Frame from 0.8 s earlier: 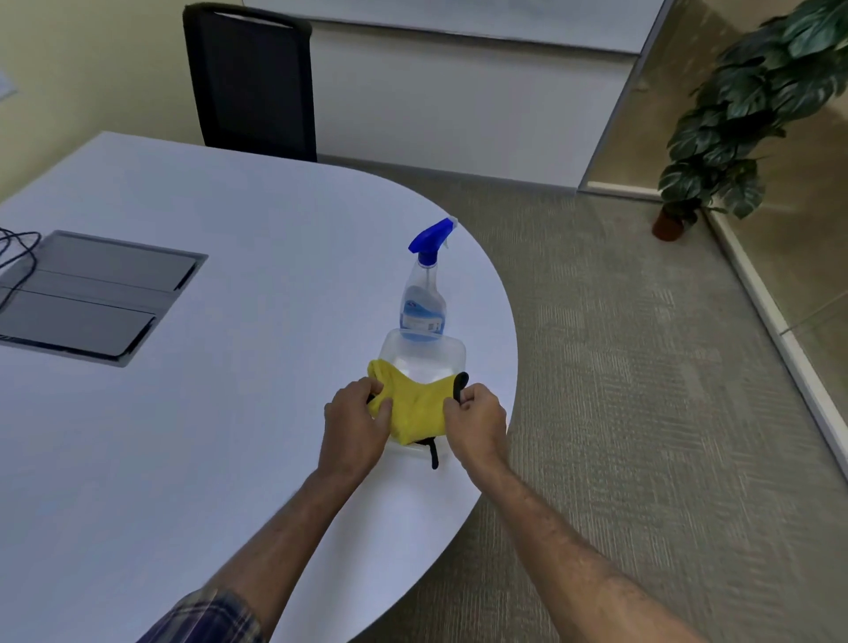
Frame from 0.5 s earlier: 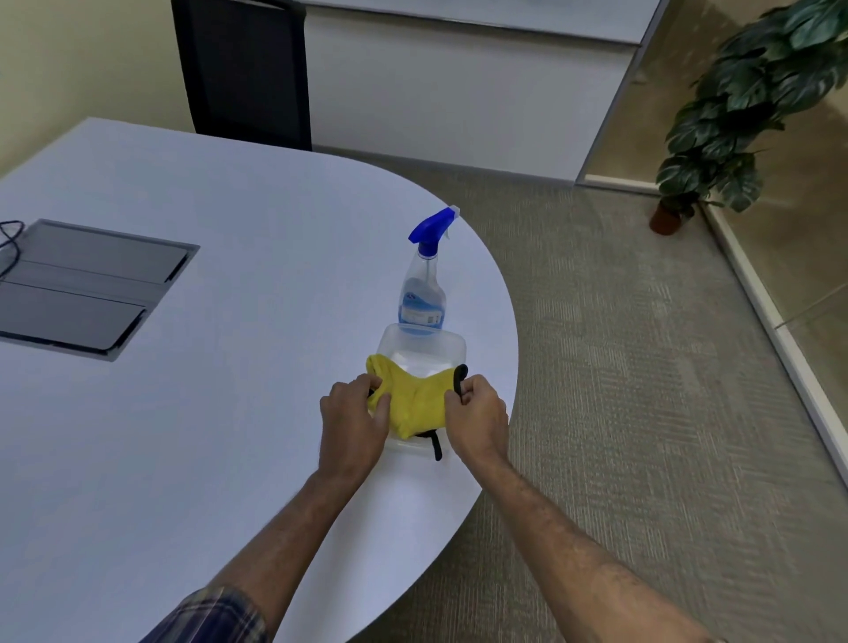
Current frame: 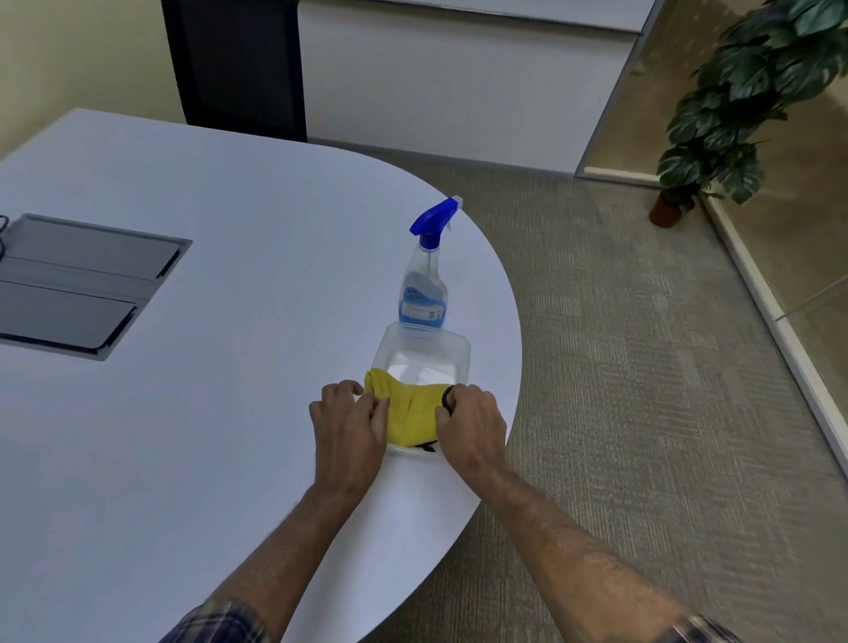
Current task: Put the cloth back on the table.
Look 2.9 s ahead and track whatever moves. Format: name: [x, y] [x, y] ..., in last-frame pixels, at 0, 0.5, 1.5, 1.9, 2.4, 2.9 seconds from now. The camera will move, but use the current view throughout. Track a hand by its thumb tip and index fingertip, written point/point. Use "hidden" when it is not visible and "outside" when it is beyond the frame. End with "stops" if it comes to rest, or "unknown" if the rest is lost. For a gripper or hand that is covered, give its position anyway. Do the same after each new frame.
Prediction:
clear spray bottle with blue trigger: [425, 270] [425, 270] [426, 270] [440, 240] [431, 298] [427, 322]
left hand: [377, 410]/[372, 415] [378, 404]/[368, 417] [417, 291]/[406, 265] [419, 265]/[410, 232] [412, 326]/[412, 296] [410, 342]/[410, 313]
right hand: [450, 404]/[452, 406] [449, 410]/[448, 417] [426, 298]/[439, 271] [430, 277]/[439, 246] [432, 337]/[444, 299] [428, 351]/[437, 318]

